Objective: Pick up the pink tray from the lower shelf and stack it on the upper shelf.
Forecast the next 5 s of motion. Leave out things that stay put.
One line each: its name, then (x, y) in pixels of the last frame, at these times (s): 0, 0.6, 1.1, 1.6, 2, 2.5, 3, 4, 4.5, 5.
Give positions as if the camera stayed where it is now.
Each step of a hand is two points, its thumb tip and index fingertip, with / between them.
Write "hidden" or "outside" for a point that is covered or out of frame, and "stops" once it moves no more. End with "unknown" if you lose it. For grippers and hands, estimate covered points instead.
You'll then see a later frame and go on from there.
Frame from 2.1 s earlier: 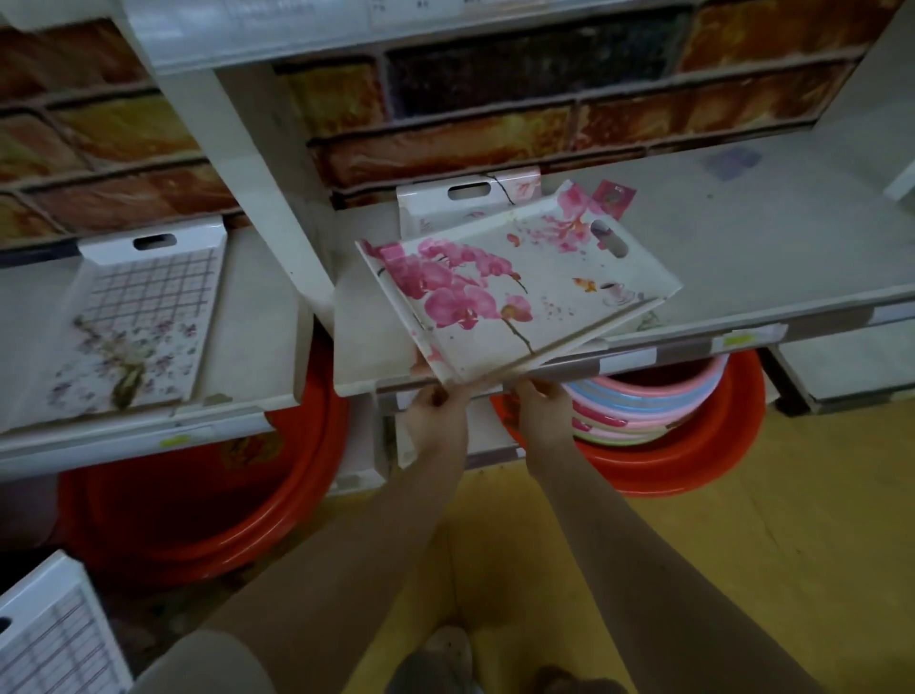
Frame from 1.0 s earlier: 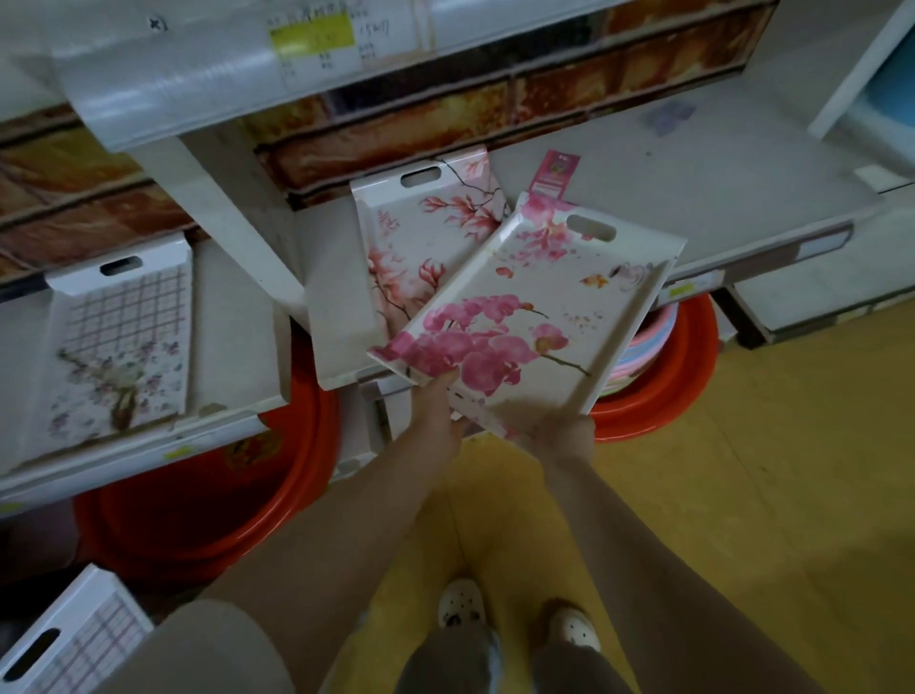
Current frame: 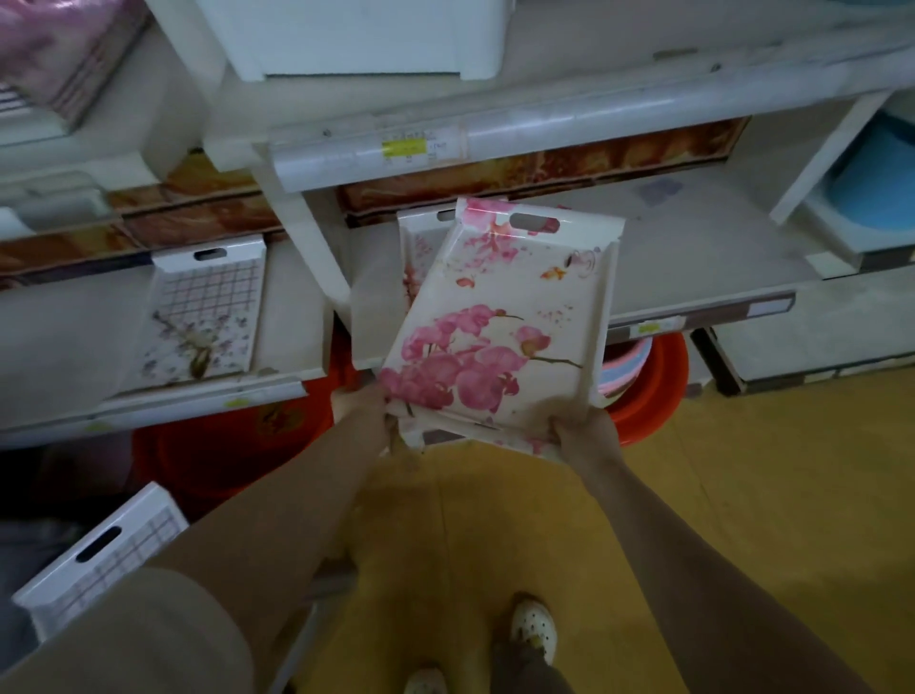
white tray with pink orchids: (500, 329) (358, 409) (233, 429) (127, 523) outside outside outside outside outside outside
left hand: (392, 385)/(389, 391) (223, 493)/(219, 507) (53, 569)/(57, 605) outside outside outside unknown
right hand: (559, 420)/(554, 422) (446, 507)/(457, 526) (348, 517)/(360, 528) (313, 567)/(323, 614) (154, 624)/(179, 631) outside outside outside outside outside

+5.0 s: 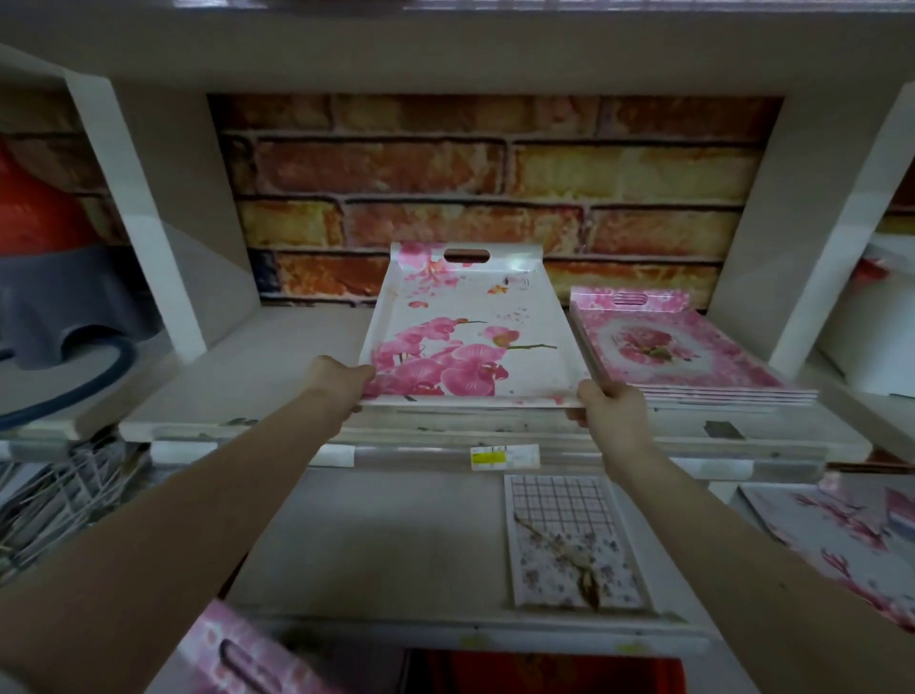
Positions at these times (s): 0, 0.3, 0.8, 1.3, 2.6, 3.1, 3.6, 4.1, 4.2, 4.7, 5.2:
left hand: (370, 371)/(360, 390) (373, 353)/(366, 351) (386, 347)/(380, 354) (402, 364)/(392, 375) (478, 409)/(446, 394) outside outside outside outside outside outside
right hand: (583, 382)/(569, 399) (569, 375)/(564, 392) (570, 362)/(578, 388) (557, 367)/(570, 378) (661, 408)/(654, 394) outside outside outside outside outside outside

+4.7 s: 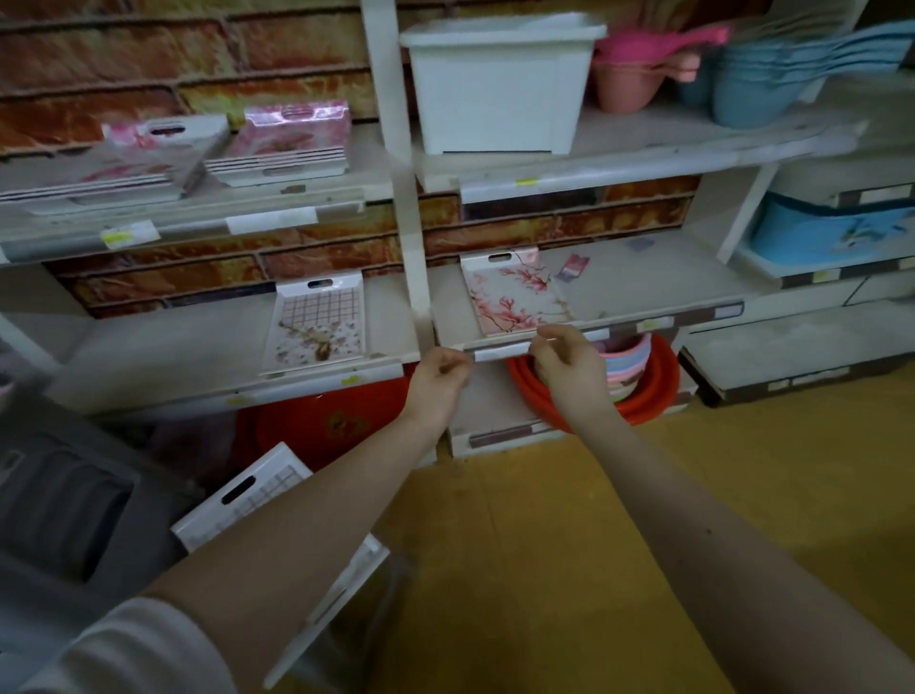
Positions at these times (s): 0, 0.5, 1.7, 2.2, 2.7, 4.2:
white tray with pink magnolia branches: (512, 293) (512, 293) (512, 293) (521, 292) (523, 309) (582, 339)
left hand: (468, 362)/(472, 361) (533, 329)/(534, 330) (501, 333)/(506, 328) (498, 336)/(504, 327) (491, 337)/(490, 347) (537, 381)/(543, 389)
right hand: (538, 338)/(539, 329) (601, 321)/(595, 323) (581, 317)/(575, 320) (580, 329)/(572, 325) (593, 326)/(583, 329) (669, 378)/(671, 386)

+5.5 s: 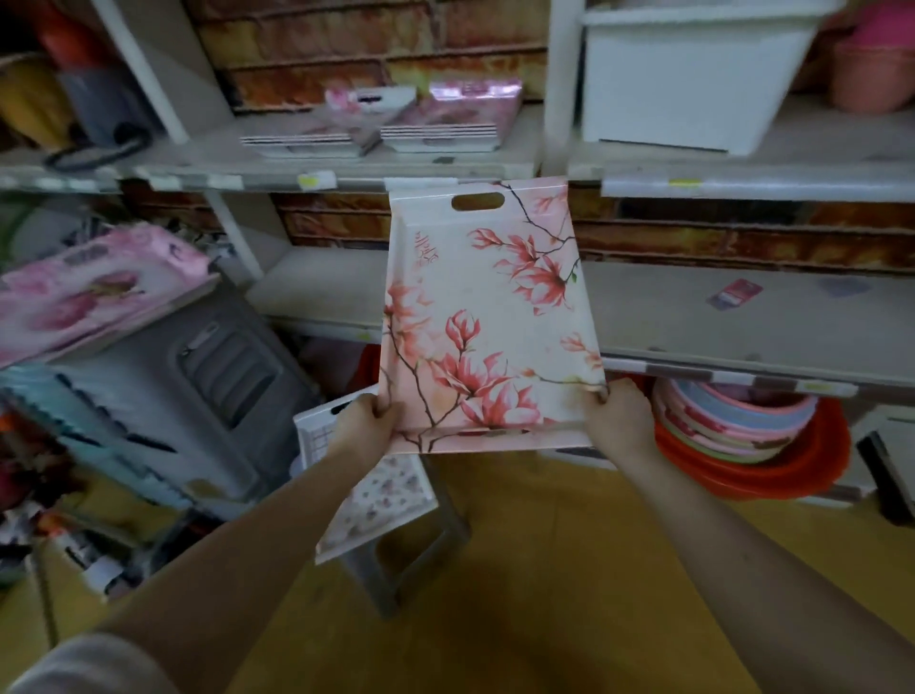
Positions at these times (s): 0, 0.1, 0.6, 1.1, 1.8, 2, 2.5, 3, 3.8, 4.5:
white tray with pink magnolia branches: (489, 318) (442, 315) (331, 279) (294, 216) (281, 146) (281, 134) (279, 98) (288, 87) (314, 109) (321, 109)
left hand: (398, 401)/(390, 419) (351, 402)/(342, 422) (244, 378)/(237, 392) (217, 294)/(214, 308) (214, 203)/(197, 211) (211, 181)/(200, 197) (205, 134)/(190, 145) (218, 105)/(216, 111) (240, 94)/(252, 116) (244, 107)/(245, 127)
right hand: (591, 389)/(597, 413) (543, 380)/(548, 401) (434, 340)/(432, 363) (383, 264)/(383, 278) (355, 192)/(351, 198) (340, 177)/(331, 187) (311, 127)/(313, 142) (312, 96)/(310, 111) (340, 104)/(330, 105) (339, 84)/(349, 108)

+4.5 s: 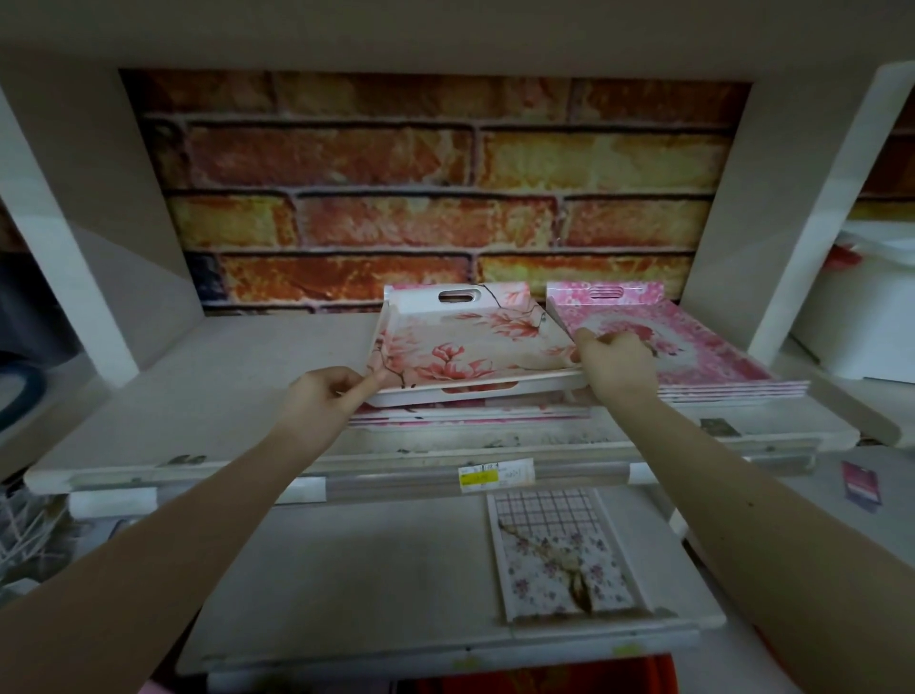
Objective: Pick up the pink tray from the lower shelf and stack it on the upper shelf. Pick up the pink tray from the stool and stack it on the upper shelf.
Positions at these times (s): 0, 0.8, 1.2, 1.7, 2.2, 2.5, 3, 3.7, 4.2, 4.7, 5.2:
white tray with pink magnolia branches: (472, 343) (457, 349) (471, 383) stops
pink-bordered tray with peonies: outside outside outside outside outside outside outside outside outside outside (411, 668)
left hand: (383, 369)/(370, 400) (370, 392)/(357, 393) (387, 411)/(382, 408) outside unknown
right hand: (581, 331)/(575, 360) (560, 370)/(556, 385) (589, 389)/(571, 385) outside unknown

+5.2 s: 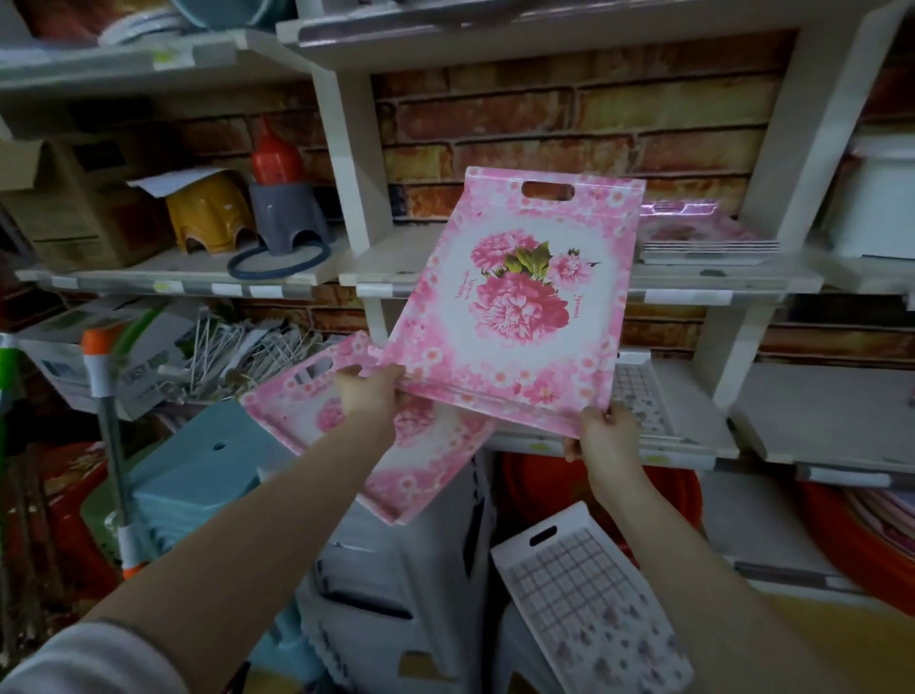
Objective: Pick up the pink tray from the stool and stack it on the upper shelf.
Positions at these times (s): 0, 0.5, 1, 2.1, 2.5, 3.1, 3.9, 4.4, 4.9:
pink-bordered tray with peonies: (515, 298) (615, 259) (647, 245) (579, 206) (560, 214) (552, 215) (551, 221) stops
left hand: (403, 371)/(375, 365) (530, 338)/(508, 344) (553, 328)/(551, 342) (514, 209)/(511, 228) (495, 212)/(498, 222) (508, 206)/(499, 224) (512, 233)/(492, 244) (518, 220)/(501, 213) (523, 249)/(515, 244)
right hand: (587, 416)/(574, 410) (740, 370)/(723, 364) (775, 352)/(756, 349) (645, 214)/(640, 216) (617, 212)/(616, 219) (613, 211)/(613, 230) (604, 230)/(607, 246) (604, 219)/(612, 216) (611, 247)/(607, 241)

